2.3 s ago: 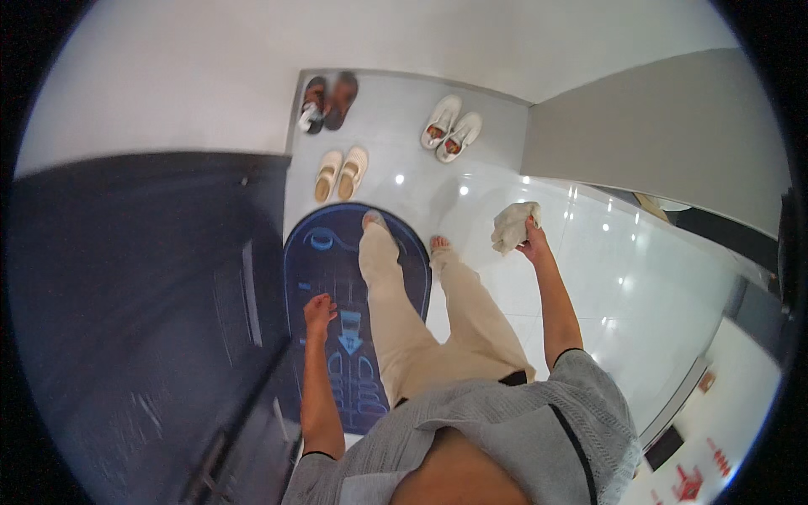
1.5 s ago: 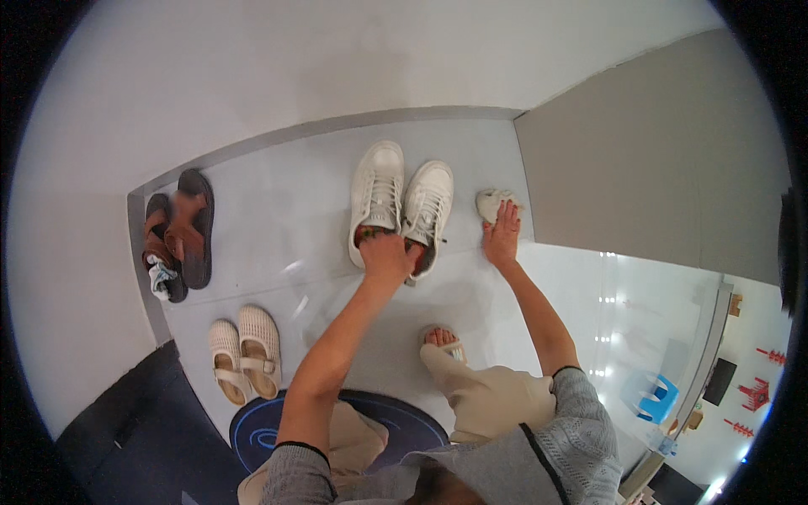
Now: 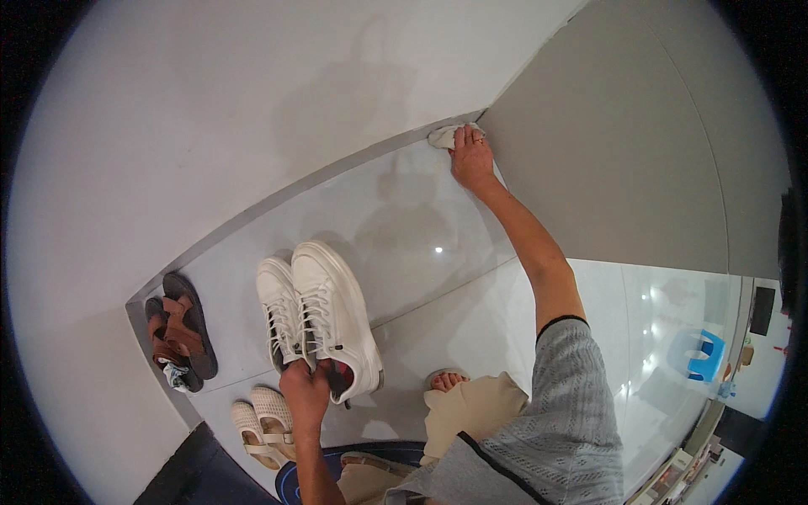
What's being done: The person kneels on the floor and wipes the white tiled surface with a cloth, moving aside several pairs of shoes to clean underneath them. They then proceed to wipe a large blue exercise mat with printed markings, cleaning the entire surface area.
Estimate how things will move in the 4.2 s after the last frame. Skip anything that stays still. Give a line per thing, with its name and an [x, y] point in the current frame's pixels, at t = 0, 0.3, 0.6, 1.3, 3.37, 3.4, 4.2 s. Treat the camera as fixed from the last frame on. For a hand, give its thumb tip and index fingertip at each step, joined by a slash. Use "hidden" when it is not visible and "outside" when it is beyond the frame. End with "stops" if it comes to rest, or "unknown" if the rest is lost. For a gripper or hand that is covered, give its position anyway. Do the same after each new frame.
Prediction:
beige cleaning cloth: [452, 135] [478, 184] [476, 208] [461, 182] [244, 283] [242, 295] [272, 249]
pair of white sneakers: [318, 322] [323, 330] [319, 331] [328, 331] [396, 260] stops
left hand: [325, 362]/[313, 375] [330, 369]/[317, 379] [329, 377]/[318, 386] [326, 372]/[314, 384] [218, 396]/[212, 394] [214, 391]/[208, 389] [186, 332]/[172, 340]
right hand: [454, 148]/[463, 129] [477, 206]/[488, 191] [476, 224]/[483, 196] [465, 198]/[466, 174] [249, 295]/[233, 283] [247, 308]/[229, 297] [284, 256]/[268, 235]

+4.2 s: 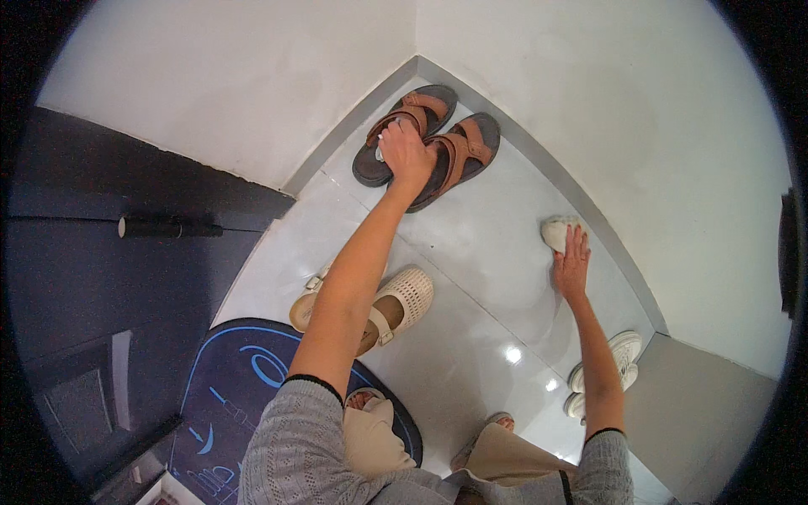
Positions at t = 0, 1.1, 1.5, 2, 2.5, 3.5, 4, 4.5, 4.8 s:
beige cleaning cloth: [561, 234] [578, 248] [420, 221] [448, 113] [328, 205] [506, 152] [482, 127] [334, 213] [436, 128]
pair of brown sandals: [429, 145] [303, 295] [311, 297] [268, 341] [257, 343] [266, 348] [270, 326] [259, 337] [253, 351]
left hand: [427, 146]/[410, 129] [264, 316]/[255, 297] [271, 319]/[266, 306] [244, 375]/[237, 358] [237, 378]/[227, 360] [240, 387]/[230, 368] [247, 364]/[240, 343] [246, 374]/[236, 351] [234, 382]/[226, 364]
right hand: [559, 249]/[574, 227] [566, 261]/[581, 247] [441, 241]/[420, 218] [435, 123]/[448, 104] [334, 210]/[315, 202] [505, 167]/[514, 151] [474, 142]/[489, 128] [338, 223]/[320, 215] [439, 145]/[437, 125]

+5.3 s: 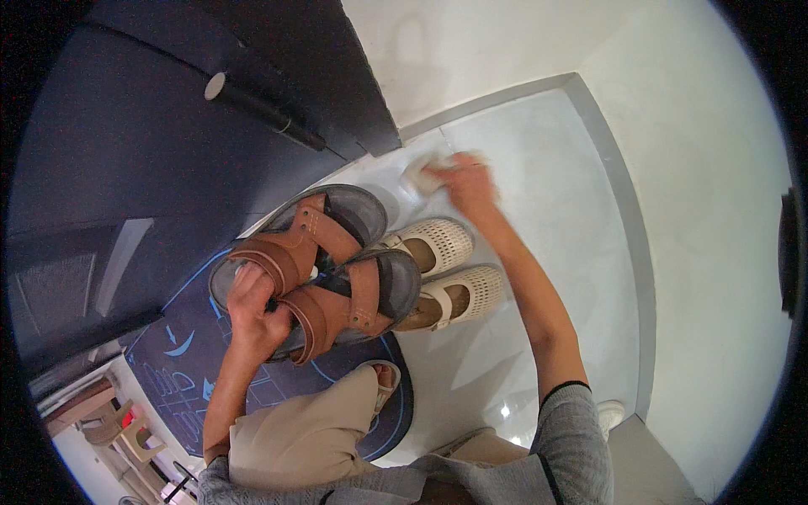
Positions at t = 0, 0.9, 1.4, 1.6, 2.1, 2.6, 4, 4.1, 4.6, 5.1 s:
beige cleaning cloth: [433, 174] [411, 145] [557, 99] [587, 155] [589, 215] [622, 346] [628, 342] [620, 301] [559, 329] [463, 308]
pair of brown sandals: [316, 271] [318, 279] [325, 281] [335, 278] [490, 232] [574, 200] [564, 183] stops
pair of cream perforated clogs: [441, 275] [441, 275] [441, 275] [441, 275] [441, 275] [441, 275] [441, 275] [441, 275] [432, 284] [387, 269]
left hand: [283, 304]/[281, 272] [282, 300]/[283, 273] [280, 302]/[281, 283] [284, 307]/[287, 283] [419, 214]/[422, 203] [552, 170]/[551, 159] [406, 261]/[401, 236] [396, 292]/[384, 261] [416, 275]/[399, 269] [358, 255]/[351, 234]
right hand: [453, 180]/[431, 167] [412, 148]/[420, 127] [547, 119]/[548, 99] [588, 183]/[585, 160] [579, 242]/[583, 216] [609, 361]/[627, 347] [619, 348]/[632, 337] [604, 315]/[615, 298] [569, 348]/[574, 331] [454, 339]/[453, 315]

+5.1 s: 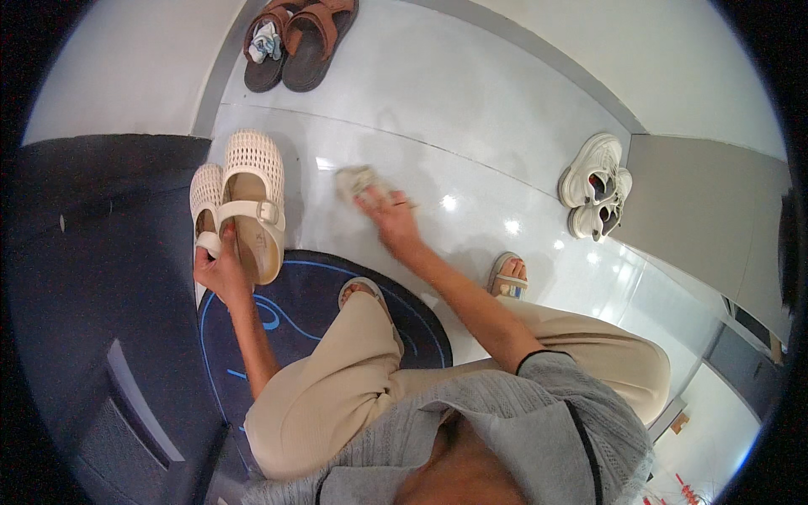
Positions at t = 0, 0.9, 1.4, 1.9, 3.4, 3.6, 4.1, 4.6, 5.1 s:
beige cleaning cloth: [361, 186] [288, 117] [274, 141] [320, 115] [492, 48] [330, 179] [269, 327] [293, 331] [279, 322]
pair of white sneakers: [596, 186] [596, 186] [596, 186] [596, 186] [596, 186] [596, 186] [596, 186] [581, 185] [568, 121]
pair of cream perforated clogs: [240, 212] [229, 267] [237, 262] [232, 263] [262, 125] [237, 131] [245, 154] stops
left hand: [227, 226]/[213, 220] [227, 290]/[219, 289] [236, 286]/[230, 284] [230, 284]/[223, 283] [257, 134]/[246, 144] [233, 138]/[232, 144] [235, 320]/[224, 301] [317, 344]/[315, 312] [310, 329]/[292, 301]
right hand: [384, 214]/[358, 198] [315, 125]/[292, 117] [293, 152]/[262, 156] [354, 115]/[322, 111] [497, 72]/[486, 44] [347, 195]/[316, 180] [295, 325]/[277, 300] [573, 211]/[590, 243] [579, 164]/[589, 172]

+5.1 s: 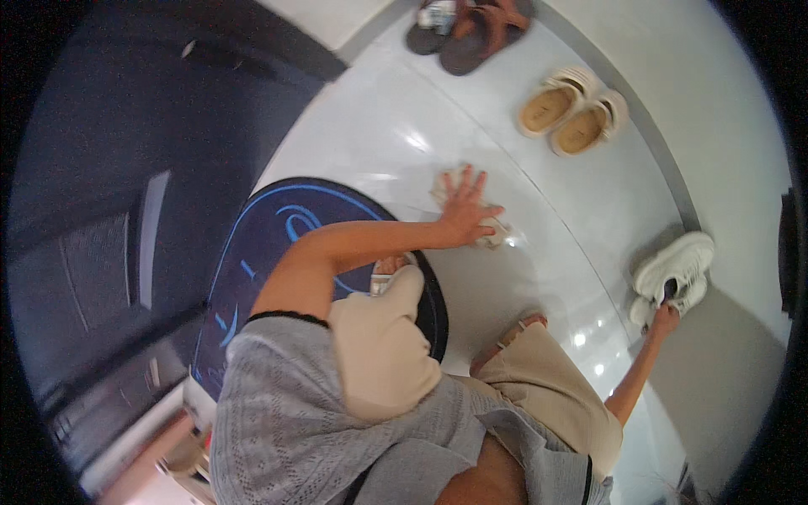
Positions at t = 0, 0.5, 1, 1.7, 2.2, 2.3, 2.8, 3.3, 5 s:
beige cleaning cloth: [470, 208] [399, 188] [415, 130] [380, 160] [335, 170] [358, 163] [466, 230] [430, 79] [429, 174]
pair of white sneakers: [672, 278] [654, 267] stops
left hand: [489, 235]/[500, 209] [404, 185]/[369, 153] [404, 137]/[390, 106] [398, 169]/[377, 143] [341, 166]/[321, 153] [368, 171]/[350, 152] [465, 247]/[481, 224] [438, 91]/[414, 60] [425, 189]/[430, 173]
right hand: [665, 300]/[662, 308] [664, 292]/[670, 291] [666, 268]/[667, 257] [648, 264]/[649, 252] [649, 287]/[653, 278] [646, 289]/[649, 282] [632, 297]/[635, 287] [624, 303]/[626, 297] [530, 190]/[524, 184]

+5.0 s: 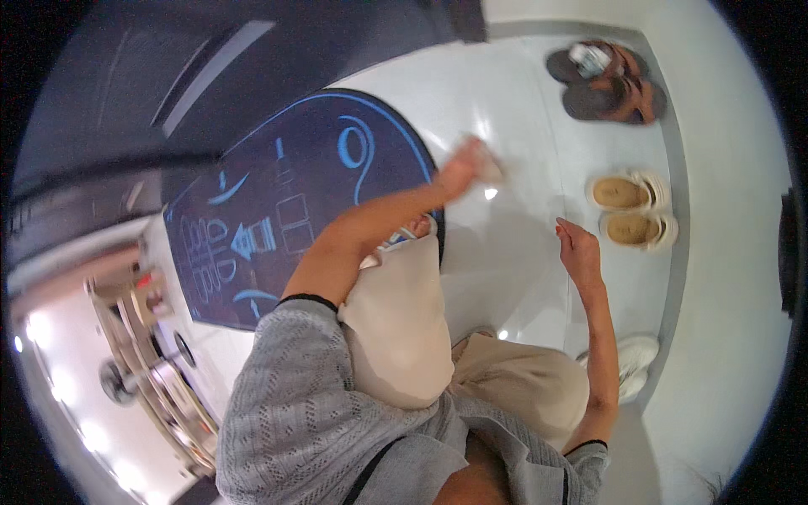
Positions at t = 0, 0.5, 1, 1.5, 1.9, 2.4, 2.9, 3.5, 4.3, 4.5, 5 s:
beige cleaning cloth: [482, 162] [399, 204] [274, 187] [423, 206] [454, 190] [480, 179] [523, 197] [532, 192] [515, 137] [552, 214] [428, 237]
left hand: [471, 171]/[483, 161] [400, 218]/[412, 198] [282, 190]/[272, 177] [406, 188]/[434, 197] [414, 171]/[437, 181] [453, 177]/[438, 148] [510, 223]/[521, 200] [513, 216]/[542, 209] [530, 167]/[530, 138] [539, 237]/[555, 223] [408, 250]/[421, 237]
right hand: [559, 228]/[556, 221] [509, 210]/[508, 203] [513, 208]/[520, 193] [464, 219]/[456, 210] [502, 210]/[497, 209] [524, 197]/[530, 192] [548, 236]/[557, 221] [577, 252]/[587, 237] [584, 265]/[594, 250] [587, 268]/[596, 253] [564, 251]/[573, 231]

